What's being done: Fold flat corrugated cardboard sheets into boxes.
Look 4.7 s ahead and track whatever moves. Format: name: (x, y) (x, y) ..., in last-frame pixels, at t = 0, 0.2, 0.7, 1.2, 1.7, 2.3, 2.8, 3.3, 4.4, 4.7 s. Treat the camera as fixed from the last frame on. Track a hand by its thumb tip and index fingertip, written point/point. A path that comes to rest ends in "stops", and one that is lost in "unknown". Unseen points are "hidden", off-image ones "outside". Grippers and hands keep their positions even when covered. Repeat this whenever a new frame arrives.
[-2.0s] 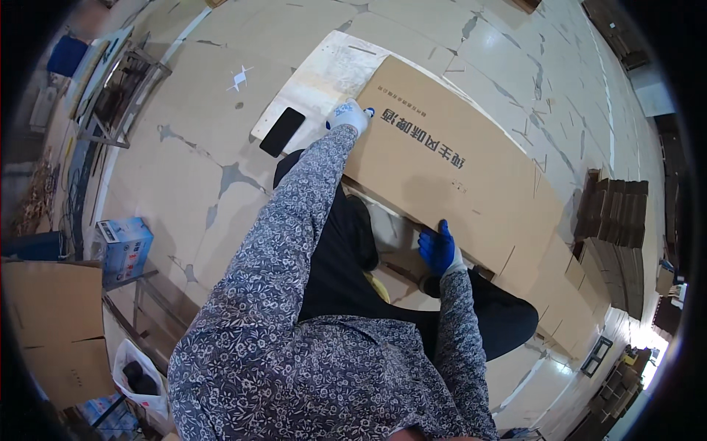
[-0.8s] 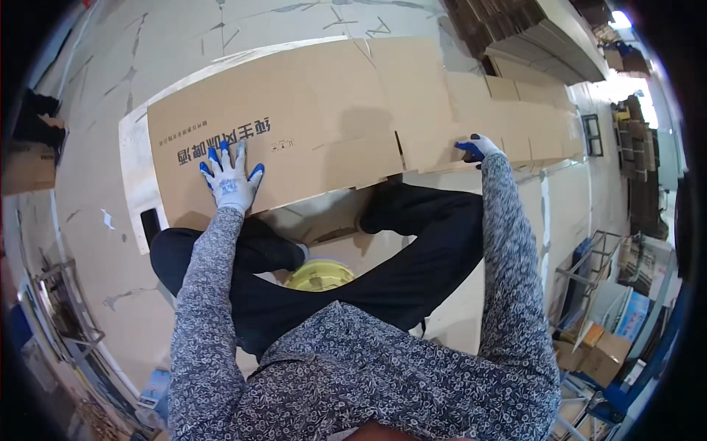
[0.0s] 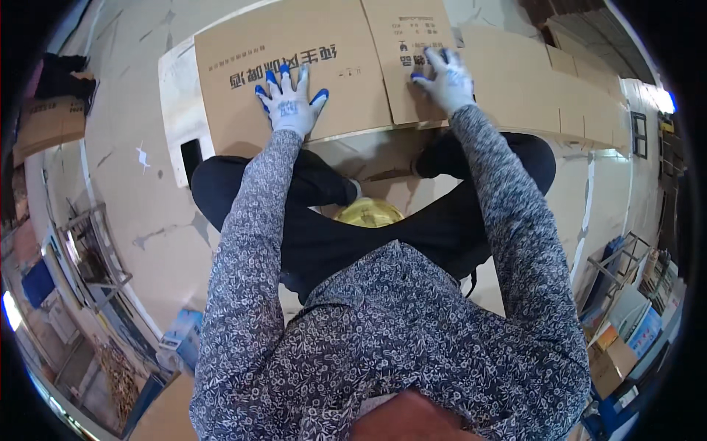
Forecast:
printed brown cardboard sheet: (530, 94) (530, 94) (530, 94) (530, 94) (530, 94) (530, 94) (530, 94) (554, 86) (531, 102) (530, 35)
right hand: (414, 81)/(426, 52) (417, 72)/(447, 44) (411, 79)/(435, 47) (397, 102)/(404, 56) (398, 107)/(397, 55) (405, 101)/(404, 53) (472, 124)/(500, 102) (530, 111)/(541, 93) (569, 148)/(562, 141) (582, 116)/(574, 102)

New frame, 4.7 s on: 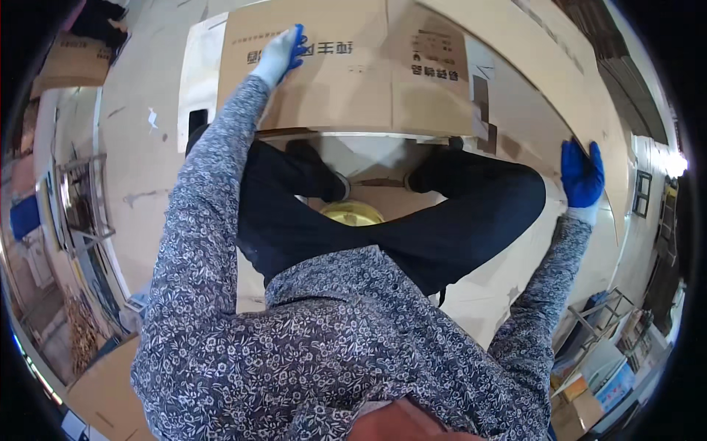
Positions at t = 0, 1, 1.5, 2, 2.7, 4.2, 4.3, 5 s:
printed brown cardboard sheet: (547, 66) (361, 62) (385, 71) (387, 59) (354, 61) (346, 74) (346, 69) (341, 70)
left hand: (304, 38)/(302, 32) (255, 64)/(237, 72) (323, 75)/(308, 45) (327, 86)/(313, 53) unknown
right hand: (585, 150)/(579, 135) (389, 112)/(378, 131) (363, 115)/(356, 137) (541, 110)/(535, 111) (395, 120)/(417, 92) (451, 68)/(467, 69) (452, 70)/(471, 70) (409, 110)/(403, 60)

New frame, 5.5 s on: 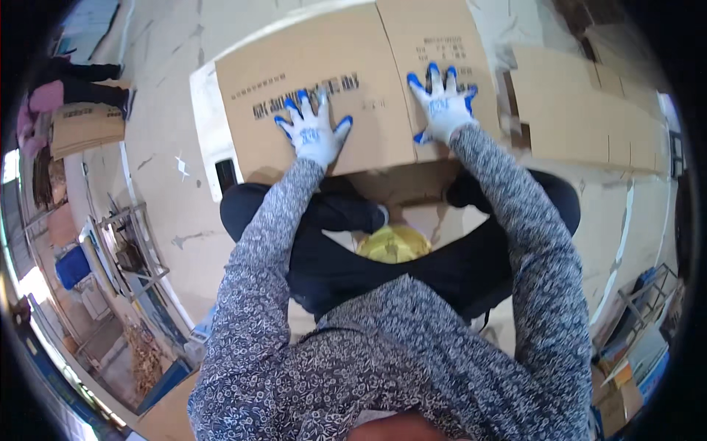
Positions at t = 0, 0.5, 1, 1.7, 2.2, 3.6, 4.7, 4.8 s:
printed brown cardboard sheet: (353, 94) (355, 89) (368, 99) (372, 84) (376, 85) (404, 78) hidden hidden
printed brown cardboard sheet: (585, 116) (585, 116) (585, 116) (585, 116) (585, 116) (564, 142) (378, 60) (373, 75)
left hand: (346, 119)/(318, 86) (407, 76)/(400, 45) (394, 171)/(394, 132) (405, 158)/(405, 120) (382, 107)/(379, 73) (393, 103)/(394, 68) (221, 101)/(225, 93) (254, 106)/(227, 109)
right hand: (423, 138)/(411, 77) (421, 139)/(412, 77) (445, 98)/(472, 53) (462, 105)/(505, 78) (526, 85)/(540, 83) (566, 186)/(560, 183) (425, 136)/(425, 120) (407, 146)/(411, 133)

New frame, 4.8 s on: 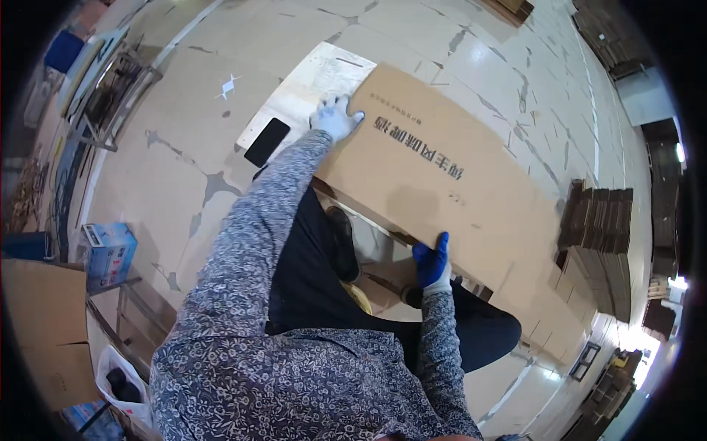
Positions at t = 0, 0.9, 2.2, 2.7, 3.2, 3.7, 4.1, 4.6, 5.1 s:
printed brown cardboard sheet: (442, 176) (442, 195) (434, 188) (432, 184) (414, 175) (419, 172) (408, 177) (405, 183) (415, 169)
left hand: (361, 115)/(338, 93) (343, 112)/(324, 103) (398, 169)/(394, 135) unknown
right hand: (431, 237)/(431, 230) (431, 236)/(408, 244) (518, 276)/(528, 293) (509, 284)/(529, 266) (456, 232)/(480, 207) (445, 232)/(466, 202) (466, 222)/(497, 209) (470, 228)/(503, 225) (450, 227)/(471, 202)

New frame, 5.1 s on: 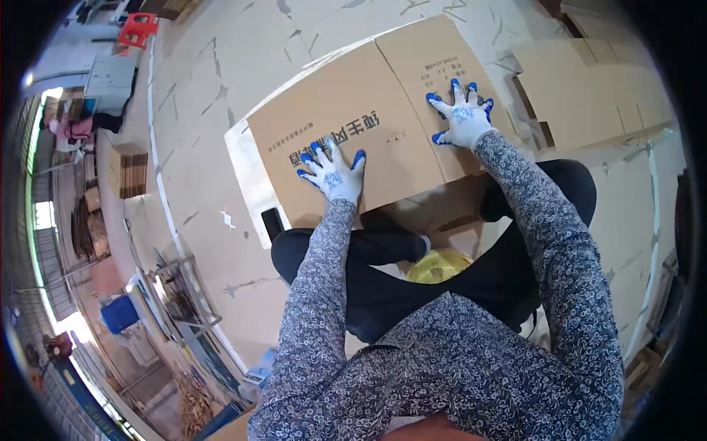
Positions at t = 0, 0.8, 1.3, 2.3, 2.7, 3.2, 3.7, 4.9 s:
printed brown cardboard sheet: (591, 97) (591, 97) (591, 97) (573, 116) (561, 115) (579, 67) (398, 90) (399, 115)
left hand: (359, 154)/(326, 135) (412, 106)/(398, 80) (405, 129)/(396, 102) (396, 128)/(390, 101) (396, 131)/(389, 102) (402, 116)/(381, 92) (285, 147)/(265, 151) (364, 149)/(340, 126)
right hand: (440, 137)/(431, 96) (435, 136)/(427, 95) (519, 79)/(533, 61) (612, 155)/(614, 162) (580, 166)/(573, 165) (644, 141)/(638, 129) (467, 159)/(460, 152) (426, 177)/(426, 193)

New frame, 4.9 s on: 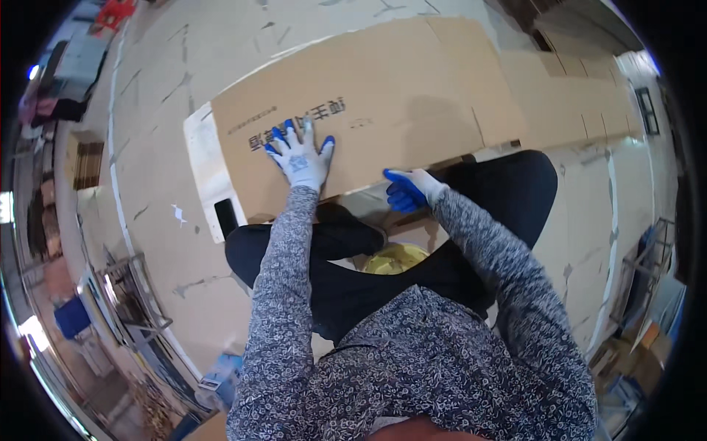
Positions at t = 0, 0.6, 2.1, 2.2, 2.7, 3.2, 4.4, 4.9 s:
printed brown cardboard sheet: (365, 110) (371, 108) (327, 138) (341, 139) (330, 120) (335, 136) (374, 108) (367, 109)
printed brown cardboard sheet: (574, 101) (574, 101) (574, 101) (574, 101) (574, 101) (574, 101) (555, 103) (582, 105)
left hand: (327, 141)/(306, 117) (323, 145)/(301, 120) (221, 157)/(223, 170) (219, 157)/(229, 172) (219, 164)/(215, 164) (374, 91)/(362, 56) (368, 135)/(363, 102) (362, 130)/(357, 101)
right hand: (387, 171)/(386, 188) (528, 123)/(532, 106) (410, 132)/(394, 89) (413, 132)/(397, 90) (404, 136)/(389, 88) (406, 131)/(389, 90) (512, 152)/(528, 130) (587, 144)/(595, 139)

